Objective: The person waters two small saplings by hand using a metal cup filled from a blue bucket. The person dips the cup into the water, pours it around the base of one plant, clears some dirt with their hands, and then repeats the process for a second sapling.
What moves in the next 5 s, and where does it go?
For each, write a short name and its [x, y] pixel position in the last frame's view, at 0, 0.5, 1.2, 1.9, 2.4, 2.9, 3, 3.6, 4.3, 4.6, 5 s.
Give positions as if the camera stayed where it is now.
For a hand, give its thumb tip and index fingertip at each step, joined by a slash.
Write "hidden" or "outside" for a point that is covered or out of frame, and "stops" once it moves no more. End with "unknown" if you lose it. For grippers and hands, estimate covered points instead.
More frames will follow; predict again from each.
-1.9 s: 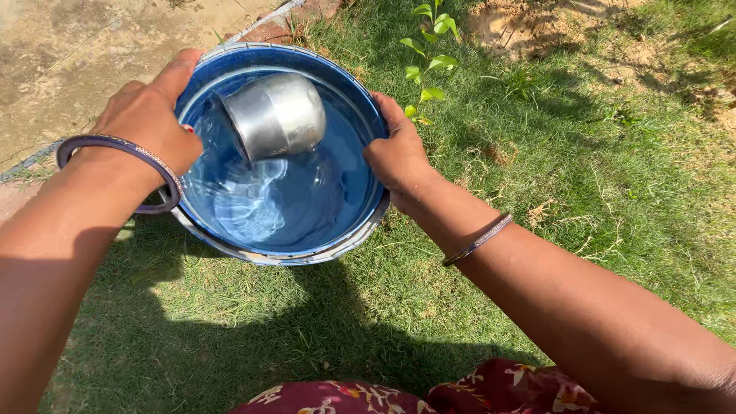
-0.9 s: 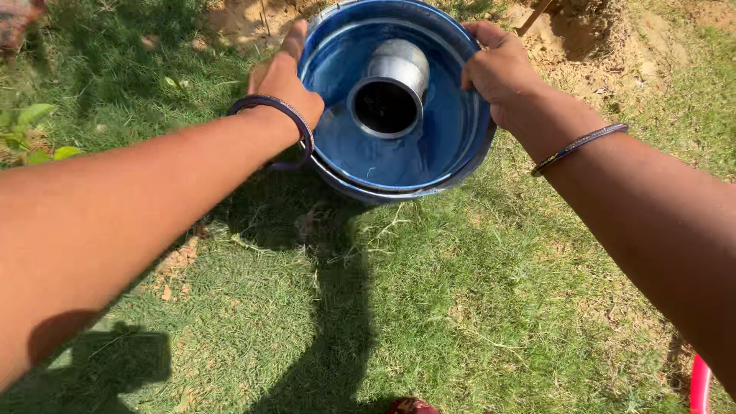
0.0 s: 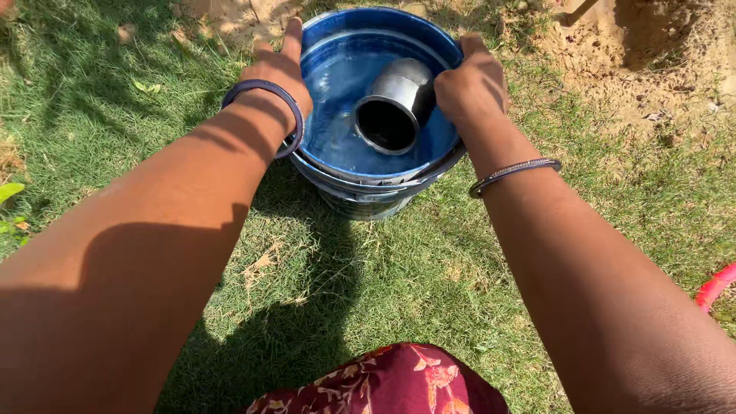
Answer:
blue bucket: [375, 110] [405, 56] outside outside outside outside outside outside outside outside outside
metal cup: [394, 106] [402, 91] [384, 52] outside outside outside outside [333, 2] [317, 46] [320, 32] [308, 46]
left hand: [293, 93]/[285, 16] [307, 81]/[289, 0] outside outside outside [291, 14]/outside [289, 30]/[319, 1] [299, 34]/[319, 8] [233, 68]/outside [252, 54]/outside [248, 33]/outside
right hand: [450, 78]/[455, 43] [454, 57]/[461, 29] [450, 66]/[464, 34] outside outside [364, 29]/outside [359, 39]/outside [370, 21]/[352, 17] [363, 42]/[352, 36] [362, 23]/[344, 25] outside

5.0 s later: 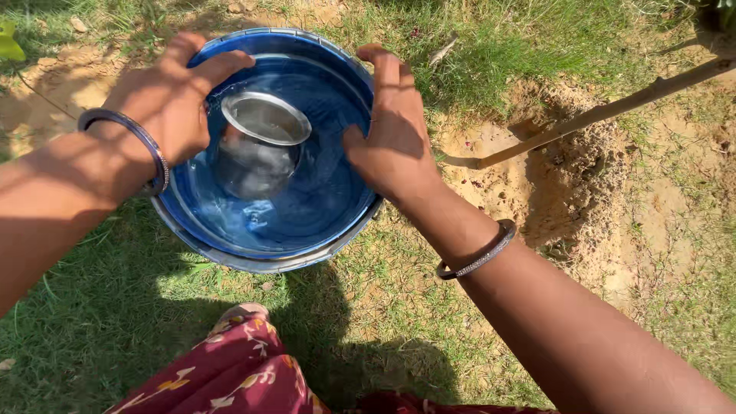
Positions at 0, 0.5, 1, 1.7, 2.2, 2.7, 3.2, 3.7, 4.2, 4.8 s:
blue bucket: [270, 149] [276, 125] [248, 75] [214, 98] [130, 102] stops
metal cup: [260, 144] [260, 130] [265, 94] [308, 133] [288, 93] [157, 65] [359, 99] [344, 173] [371, 167] [365, 165]
left hand: [204, 110]/[251, 59] [222, 78]/[260, 28] [222, 41]/outside [281, 161]/[306, 69] [297, 126]/[268, 108] [191, 89]/[165, 77] [327, 144]/[318, 118] [317, 196]/[318, 172] [337, 198]/[335, 180] [337, 184]/[335, 171]
right hand: [364, 126]/[361, 63] [390, 104]/[382, 42] [369, 62]/[364, 1] [345, 78]/[344, 13] [364, 59]/[363, 47] [411, 181]/[406, 176] [422, 183]/[418, 179] [438, 221]/[439, 213] [426, 218]/[424, 213] [404, 205]/[403, 195]

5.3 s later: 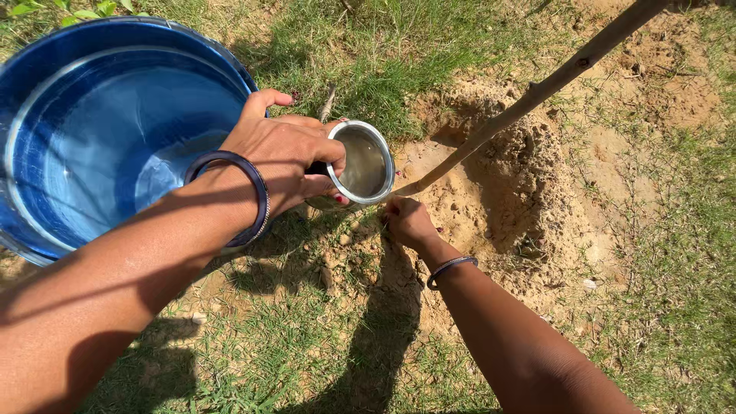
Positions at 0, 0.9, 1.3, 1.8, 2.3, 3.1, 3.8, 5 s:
left hand: [329, 190]/[330, 178] [331, 185]/[332, 165] [330, 183]/[331, 161] [333, 182]/[330, 160] [335, 182]/[334, 161] [330, 190]/[329, 163] [339, 177]/[337, 152] [346, 177]/[339, 160]
right hand: [389, 215]/[388, 215] [388, 195]/[398, 208] [385, 190]/[383, 201] [360, 212]/[362, 211] [358, 205]/[366, 211] [440, 221]/[441, 227] [429, 217]/[428, 212] [423, 207]/[429, 193]

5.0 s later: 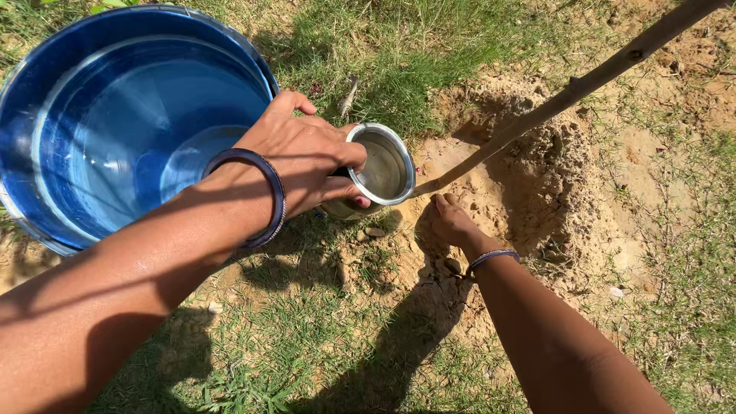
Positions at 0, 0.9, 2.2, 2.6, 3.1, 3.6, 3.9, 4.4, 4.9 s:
metal cup: [371, 169] [360, 163] [358, 160] [356, 161] [358, 159] [357, 166] [359, 163] stops
left hand: [355, 189]/[348, 171] [342, 184]/[332, 166] [344, 179]/[336, 154] [339, 176]/[330, 154] [341, 172]/[333, 151] [343, 181]/[328, 160] [342, 174]/[335, 156] stops
right hand: [430, 213]/[437, 199] [428, 243]/[434, 241] [447, 225]/[444, 226] [445, 222]/[448, 226] [440, 230]/[444, 242] [416, 216]/[421, 205] [426, 235]/[429, 235] [445, 236]/[451, 234] [442, 215]/[464, 206]

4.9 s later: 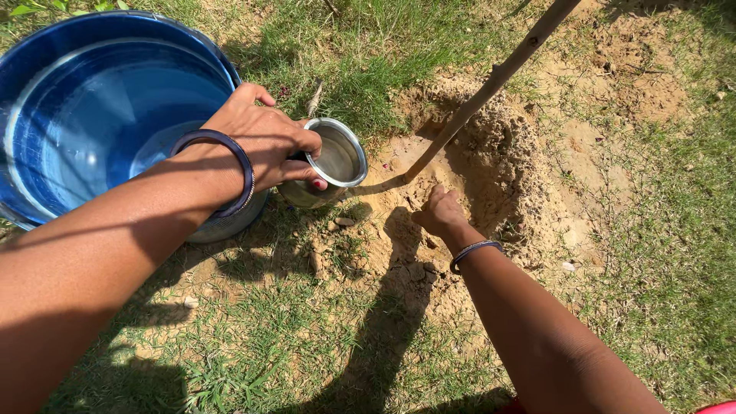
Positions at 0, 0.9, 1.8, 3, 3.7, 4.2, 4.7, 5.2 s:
metal cup: [327, 160] [328, 165] [345, 140] [323, 150] [327, 154] [328, 145] [327, 145] [318, 150]
left hand: [310, 174]/[301, 157] [316, 181]/[307, 162] [330, 163]/[323, 145] [309, 171]/[297, 153] [313, 175]/[304, 157] [315, 170]/[304, 154] [317, 168]/[304, 153] [304, 170]/[294, 153]
right hand: [416, 213]/[436, 202] [395, 212]/[406, 201] [375, 147]/[377, 152] [346, 123]/[338, 119] [378, 169]/[383, 172] [370, 154]/[374, 152] [365, 154]/[365, 146] [355, 177]/[358, 168]

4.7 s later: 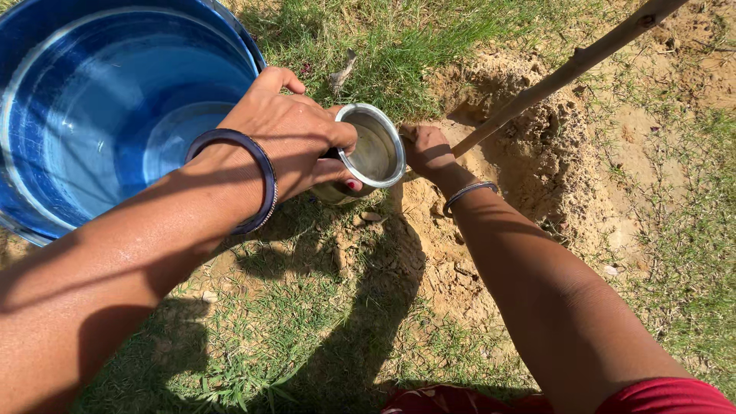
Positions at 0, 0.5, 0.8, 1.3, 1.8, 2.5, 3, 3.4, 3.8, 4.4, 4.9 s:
metal cup: [362, 151] [350, 155] [349, 158] [353, 150] [350, 143] [352, 152] [456, 175] [454, 172] [433, 155] [428, 14] outside
left hand: [348, 177]/[333, 157] [331, 178]/[321, 156] [331, 179]/[321, 156] [340, 172]/[327, 146] [335, 158]/[322, 133] [375, 158]/[366, 130] [510, 144]/[445, 138] [502, 127]/[450, 144] [449, 168]/[422, 139] outside outside
right hand: [398, 141]/[400, 132] [384, 168]/[388, 157] [380, 192]/[387, 192] [384, 206]/[382, 206] [353, 241]/[340, 224] [418, 157]/[408, 162] [458, 132]/[445, 135] [465, 125]/[447, 128] [462, 124]/[463, 122] [490, 36]/outside outside

